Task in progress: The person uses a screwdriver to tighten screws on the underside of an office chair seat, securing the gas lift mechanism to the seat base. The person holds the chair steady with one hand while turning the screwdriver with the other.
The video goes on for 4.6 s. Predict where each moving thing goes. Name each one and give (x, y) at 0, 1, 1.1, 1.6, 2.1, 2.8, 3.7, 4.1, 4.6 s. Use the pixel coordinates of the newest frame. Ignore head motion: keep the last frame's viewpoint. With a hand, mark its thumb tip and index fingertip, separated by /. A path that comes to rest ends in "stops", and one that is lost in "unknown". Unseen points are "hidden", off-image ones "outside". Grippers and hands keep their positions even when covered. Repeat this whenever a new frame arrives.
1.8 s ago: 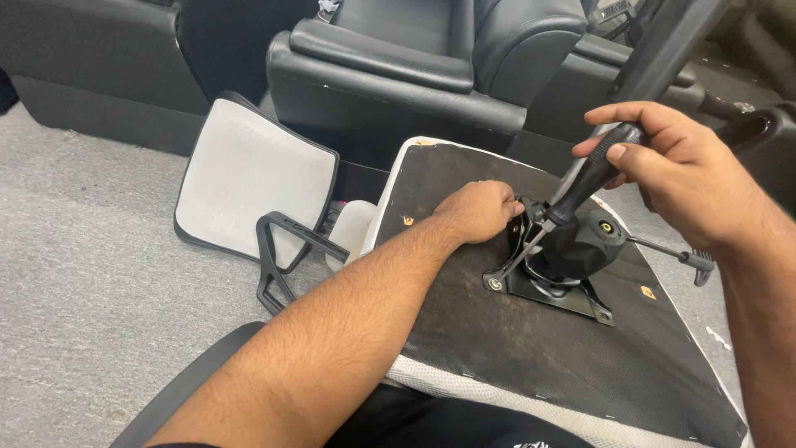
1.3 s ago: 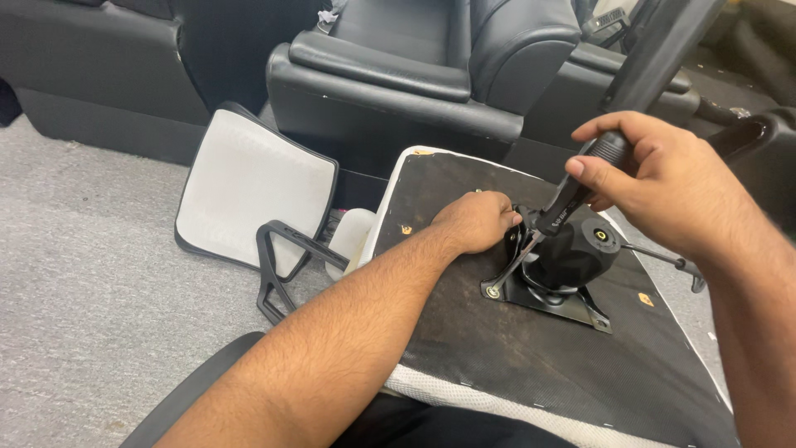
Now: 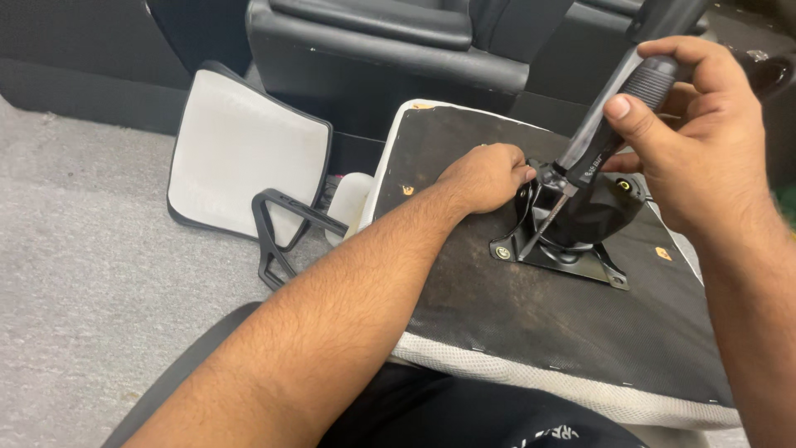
black-handled screwdriver: (595, 152) (598, 152) (595, 153) (604, 170) (583, 180) (620, 186) (633, 189) stops
left hand: (533, 172)/(520, 178) (531, 193)/(523, 201) (529, 195)/(521, 205) (516, 222)/(507, 226) (512, 228)/(502, 233) (494, 265)/(486, 259) (493, 271)/(485, 265) stops
right hand: (611, 105)/(643, 52) (602, 105)/(626, 54) (608, 104)/(638, 52) (647, 126)/(609, 157) (614, 134)/(589, 150) (631, 155)/(630, 159) (640, 177)/(639, 173) (641, 181)/(639, 172) (636, 172)/(635, 164)

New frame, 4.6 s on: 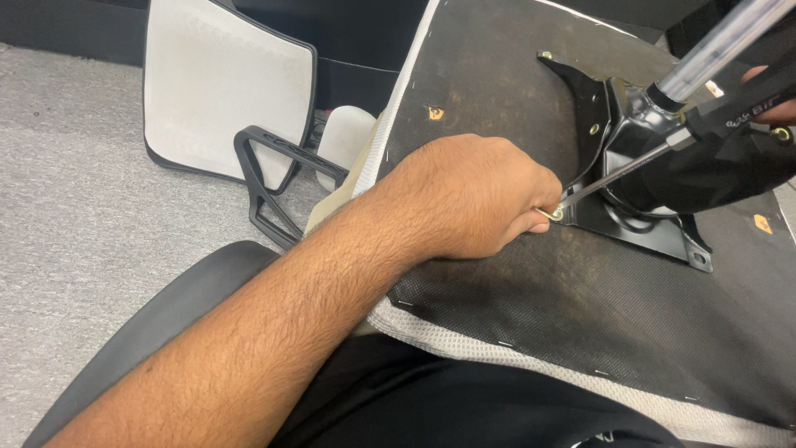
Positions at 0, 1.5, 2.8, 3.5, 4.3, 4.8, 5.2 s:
black-handled screwdriver: (709, 123) (707, 43) (719, 51) (711, 52) (688, 55) (680, 44) (703, 41)
brass-colored bolt: (545, 213) (538, 189) (548, 195) (543, 198) stops
left hand: (547, 225)/(527, 219) (543, 199)/(538, 197) (549, 199)/(541, 198) (546, 205)/(537, 209) stops
right hand: (713, 97)/(712, 86) outside (724, 23)/outside (698, 27)/outside (670, 40)/outside (677, 33)/outside outside

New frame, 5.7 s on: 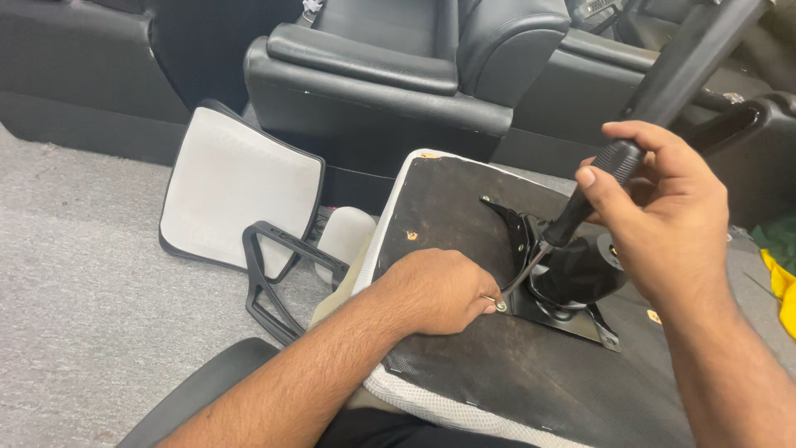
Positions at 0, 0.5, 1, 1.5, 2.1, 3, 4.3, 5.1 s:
black-handled screwdriver: (573, 215) (573, 219) (579, 222) (575, 220) (573, 214) (574, 221) (610, 252) (637, 242)
left hand: (491, 307)/(490, 305) (493, 304)/(491, 304) (493, 305)/(487, 307) (491, 309)/(486, 309) (494, 311)/(494, 308) (493, 309)/(493, 305) (493, 314)/(481, 312) (488, 328)/(488, 326)
right hand: (579, 171)/(602, 128) (584, 154)/(607, 153) (596, 189)/(600, 165) (582, 162)/(583, 170) (564, 174)/(652, 176) (587, 193)/(595, 164) (632, 224)/(626, 201) (640, 235)/(641, 237)

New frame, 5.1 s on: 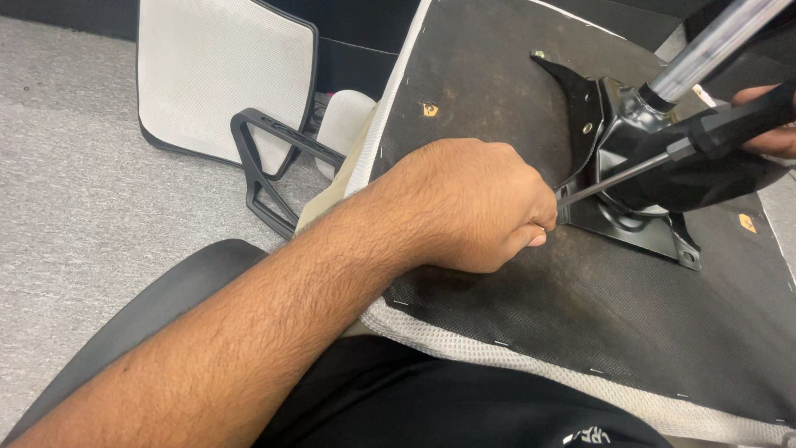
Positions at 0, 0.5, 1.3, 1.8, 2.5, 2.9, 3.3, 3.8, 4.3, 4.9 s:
black-handled screwdriver: (709, 138) (699, 131) (702, 126) (701, 119) (683, 95) (684, 90) (678, 82) (656, 92) (648, 91) (657, 93)
left hand: (535, 237)/(533, 235) (534, 239)/(536, 236) (538, 236)/(537, 233) (535, 237)/(532, 234) (530, 200)/(527, 206) (527, 207)/(522, 207) (528, 212)/(523, 209) (525, 214)/(516, 214) (523, 217)/(508, 221) (522, 218)/(510, 220)
right hand: (716, 129)/(716, 131) (722, 113)/(726, 107) (707, 103)/(712, 99) (705, 99)/(709, 98) (735, 17)/(734, 22) (725, 49)/(718, 40) (711, 28)/(690, 24) (698, 28)/(759, 13) (685, 38)/(709, 10) (674, 44)/(703, 33)

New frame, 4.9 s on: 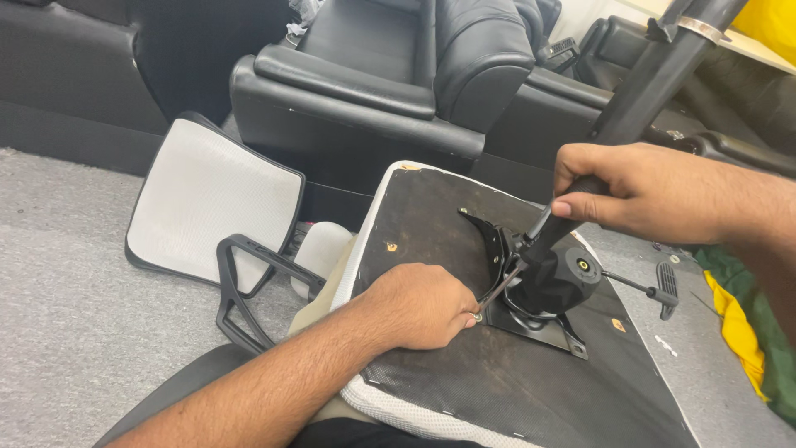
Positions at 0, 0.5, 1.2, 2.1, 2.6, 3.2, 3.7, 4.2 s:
black-handled screwdriver: (545, 238) (541, 236) (547, 235) (548, 228) (567, 234) (614, 324) (599, 333) (598, 333)
left hand: (472, 319)/(464, 320) (472, 317)/(465, 319) (473, 314)/(470, 314) (473, 309)/(469, 312) (477, 311)/(473, 312) (489, 318)/(474, 315) (499, 318)/(481, 308) (491, 318)/(479, 308)
right hand: (546, 213)/(563, 206) (536, 179)/(563, 177) (562, 200)/(582, 170) (562, 181)/(574, 167) (587, 199)/(613, 165) (642, 267)/(625, 253) (621, 268)/(602, 255) (621, 271)/(601, 258)

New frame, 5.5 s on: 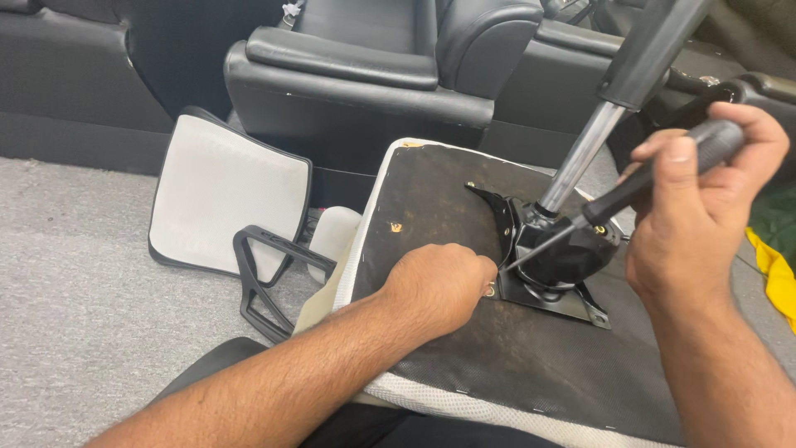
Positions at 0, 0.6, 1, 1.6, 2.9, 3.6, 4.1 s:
black-handled screwdriver: (616, 202) (577, 214) (573, 210) (575, 209) (569, 199) stops
brass-colored bolt: hidden (481, 276) (488, 280) (490, 279) (495, 285) stops
left hand: (479, 291)/(473, 287) (484, 285)/(477, 283) (494, 290)/(482, 289) stops
right hand: (672, 145)/(711, 124) (586, 159)/(637, 127) (577, 160)/(624, 131) (585, 165)/(630, 126) (558, 157)/(626, 129) (586, 154)/(585, 124) (584, 134)/(612, 109)

